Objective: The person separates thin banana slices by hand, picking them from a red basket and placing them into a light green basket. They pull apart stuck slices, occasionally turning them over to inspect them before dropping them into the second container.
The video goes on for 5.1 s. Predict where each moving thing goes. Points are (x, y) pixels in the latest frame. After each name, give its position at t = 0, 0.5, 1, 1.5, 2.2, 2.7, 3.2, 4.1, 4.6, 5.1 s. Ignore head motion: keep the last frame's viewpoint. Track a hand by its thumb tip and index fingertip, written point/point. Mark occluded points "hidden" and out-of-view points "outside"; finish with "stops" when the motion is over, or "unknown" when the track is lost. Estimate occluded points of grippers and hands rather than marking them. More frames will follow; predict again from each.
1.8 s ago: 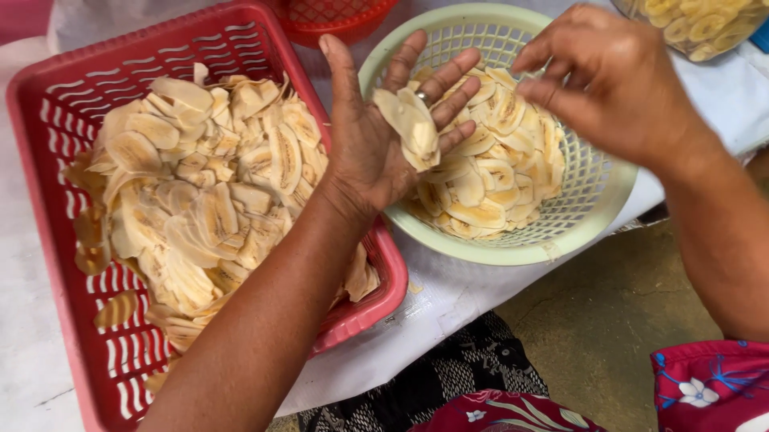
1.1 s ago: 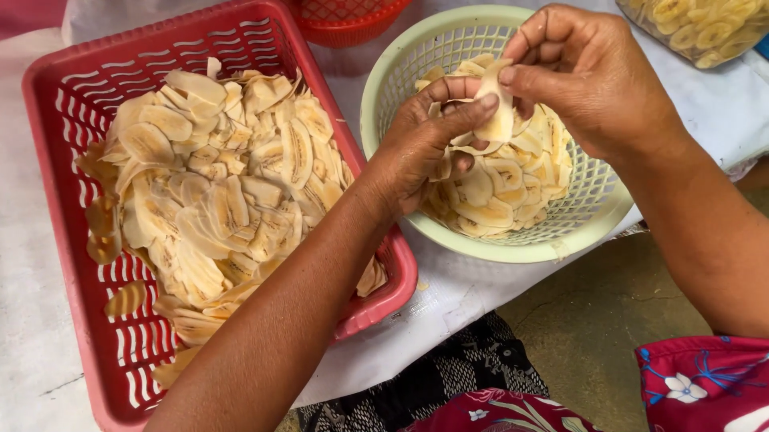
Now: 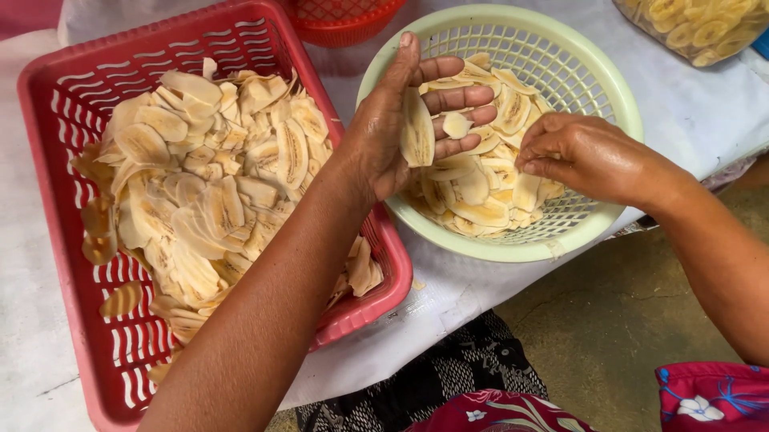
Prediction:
small stack of banana slices: (416, 128) (362, 83) (279, 48) (386, 74) (499, 185) (485, 187) (485, 187) hidden hidden hidden
handful of banana slices: hidden hidden hidden hidden hidden hidden hidden (378, 76) (431, 99) (423, 99)
small round banana piece: (455, 125) (487, 65) hidden hidden hidden hidden hidden hidden hidden hidden
long banana slice: hidden hidden hidden hidden hidden hidden hidden (420, 118) (478, 129) (502, 105)
left hand: (405, 38)/(458, 62) outside/(378, 4) outside outside (311, 69)/(316, 62) (309, 229)/(330, 215) (284, 263)/(314, 266) (395, 63)/(379, 49) (449, 99)/(430, 66) (430, 95)/(412, 55)
right hand: (527, 172)/(520, 161) (425, 74)/(427, 66) (346, 43)/(342, 37) (414, 95)/(409, 77) (511, 167)/(494, 160) (504, 193)/(493, 165) (505, 203)/(497, 173) (493, 196)/(483, 164) (489, 160)/(496, 121) (544, 110)/(536, 94)

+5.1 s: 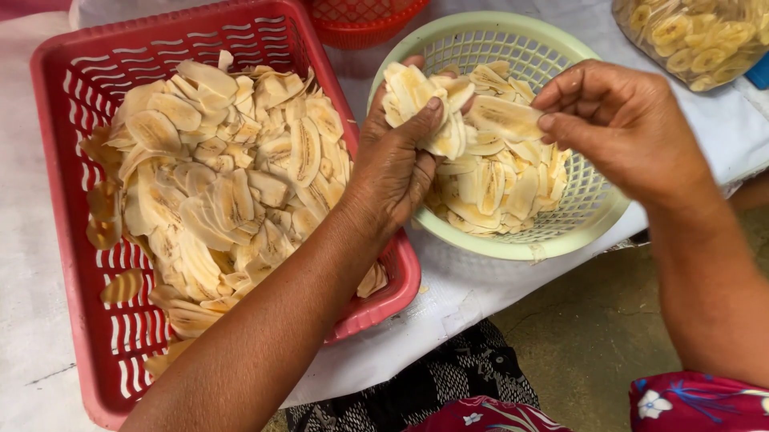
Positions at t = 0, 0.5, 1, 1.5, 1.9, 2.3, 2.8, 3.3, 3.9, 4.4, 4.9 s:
handful of banana slices: (427, 106) (385, 93) (405, 105) (372, 81) (307, 52) (339, 63) (381, 74) (420, 110) (424, 116) (416, 117) (387, 106)
long banana slice: (507, 118) (454, 183) stops
long banana slice: hidden hidden hidden hidden hidden hidden hidden hidden hidden (442, 88) (456, 58)
left hand: (434, 102)/(417, 60) (418, 90)/(382, 49) (447, 114)/(409, 65) (402, 84)/(376, 45) (323, 41)/(297, 18) (292, 41)/(326, 25) (352, 59)/(393, 50) (382, 69)/(426, 78) (390, 85)/(425, 94) (380, 66)/(420, 80) (418, 94)/(407, 74)
right hand: (547, 123)/(540, 107) (472, 166)/(465, 161) (470, 110)/(464, 92) (494, 86)/(491, 75) (370, 45)/(364, 45) (397, 36)/(397, 25) (401, 88)/(402, 59) (406, 86)/(414, 56) (430, 103)/(419, 68) (459, 75)/(453, 47) (493, 47)/(489, 46)

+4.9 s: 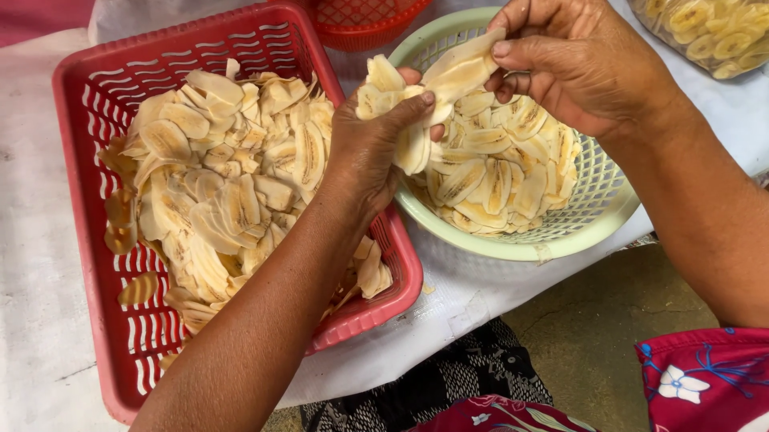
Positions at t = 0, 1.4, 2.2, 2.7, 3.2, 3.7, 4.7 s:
handful of banana slices: (399, 110) (403, 104) (376, 82) (381, 77) (382, 75) (386, 77) (378, 79)
left hand: (428, 98)/(418, 79) (425, 107)/(425, 78) (355, 76)/(363, 53) (358, 67)/(348, 36) (363, 63)/(355, 30) (367, 68)/(358, 33) (357, 71)/(345, 39)
right hand: (501, 50)/(498, 49) (470, 77)/(446, 82) (424, 120)/(409, 113) (441, 94)/(419, 83) (443, 129)/(418, 114) (441, 85)/(428, 77) (409, 120)/(405, 80)

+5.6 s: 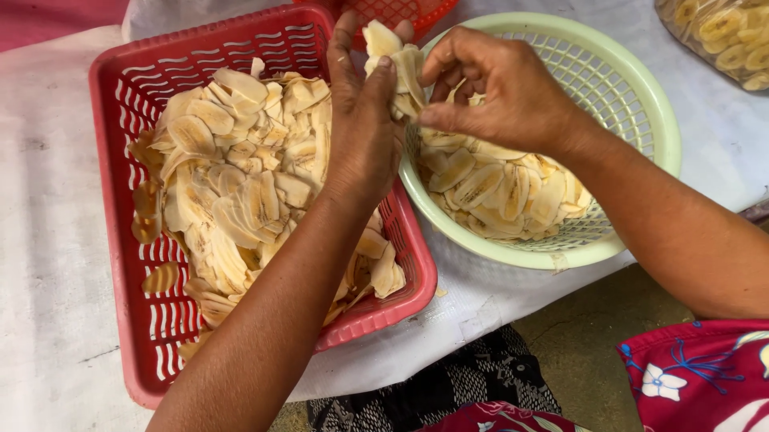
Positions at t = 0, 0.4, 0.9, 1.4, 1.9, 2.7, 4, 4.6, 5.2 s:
handful of banana slices: (396, 70) (407, 78) (368, 64) (375, 70) (395, 74) (396, 94) (392, 78) (399, 77) (404, 92)
short banana slice: hidden (432, 101) (455, 65) (434, 107) stops
seeded banana slice: hidden hidden hidden hidden hidden (440, 45) (425, 160) stops
left hand: (382, 68)/(348, 21) (387, 71)/(353, 20) (338, 59)/(322, 24) (350, 65)/(334, 30) (367, 67)/(364, 34) (409, 123)/(372, 44) (365, 73)/(360, 48) (394, 89)/(364, 34) (405, 87)/(382, 51)
right hand: (425, 114)/(430, 86) (439, 90)/(436, 90) (464, 64)/(458, 65) (452, 94)/(428, 80) (437, 93)/(433, 62) (470, 27)/(468, 33) (422, 128)/(423, 91) (439, 79)/(437, 46) (434, 98)/(443, 86)

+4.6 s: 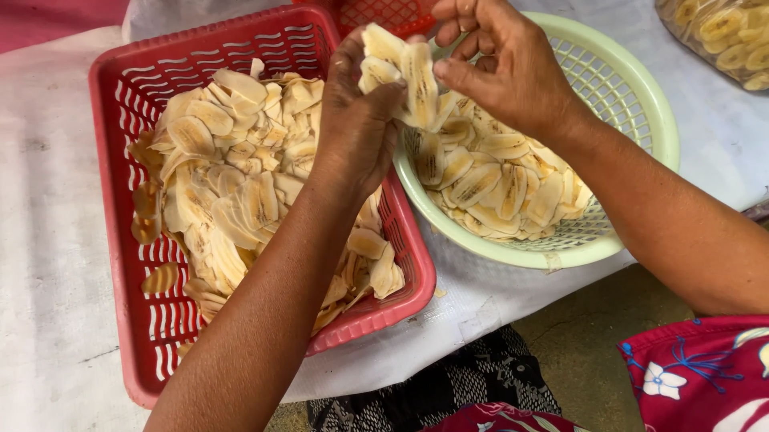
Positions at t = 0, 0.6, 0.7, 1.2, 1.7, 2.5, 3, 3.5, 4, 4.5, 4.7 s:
handful of banana slices: (402, 77) (408, 91) (403, 91) (380, 74) (422, 81) (428, 119) (438, 117) (375, 66) (380, 72) (396, 76) (419, 92)
thin banana slice: hidden hidden hidden hidden hidden hidden (446, 125) (458, 179) (442, 186) stops
left hand: (397, 88)/(368, 34) (408, 86)/(386, 51) (398, 82)/(381, 57) (358, 67)/(360, 43) (402, 80)/(409, 50) (393, 74)/(431, 81) (428, 103)/(413, 84) (359, 75)/(343, 50) (363, 79)/(346, 52) (377, 88)/(365, 55) (399, 100)/(391, 67)
right hand: (442, 78)/(441, 45) (438, 97)/(447, 85) (443, 104)/(450, 91) (471, 141)/(469, 134) (466, 87)/(465, 65) (439, 129)/(438, 88) (452, 119)/(453, 106) (466, 167)/(469, 167) (454, 156)/(457, 154) (467, 170)/(455, 166) (454, 99)/(457, 74)

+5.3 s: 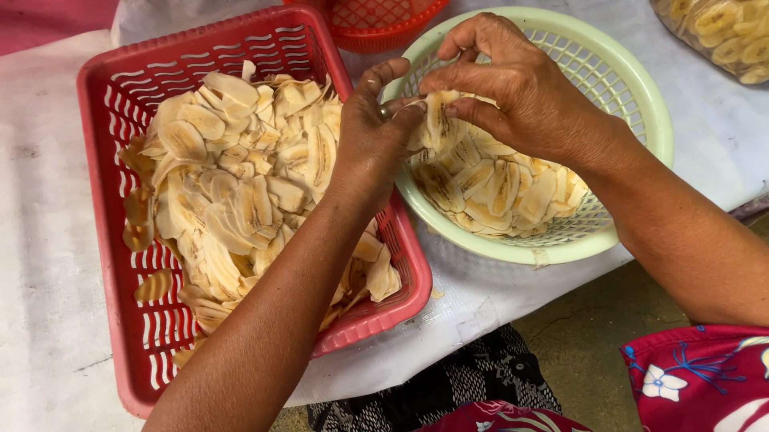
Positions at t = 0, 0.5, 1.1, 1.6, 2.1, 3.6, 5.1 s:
handful of banana slices: (435, 121) (439, 126) (433, 120) (437, 110) (439, 116) (410, 82) (375, 73)
left hand: (418, 110)/(400, 68) (418, 108)/(401, 79) (417, 107)/(401, 79) (416, 104)/(396, 67) (421, 107)/(404, 64) (418, 94)/(387, 58) (374, 70)/(344, 47)
right hand: (448, 118)/(427, 89) (440, 107)/(453, 104) (446, 111)/(452, 112) (448, 108)/(453, 75) (445, 123)/(444, 89) (430, 133)/(441, 89) (483, 86)/(478, 77)

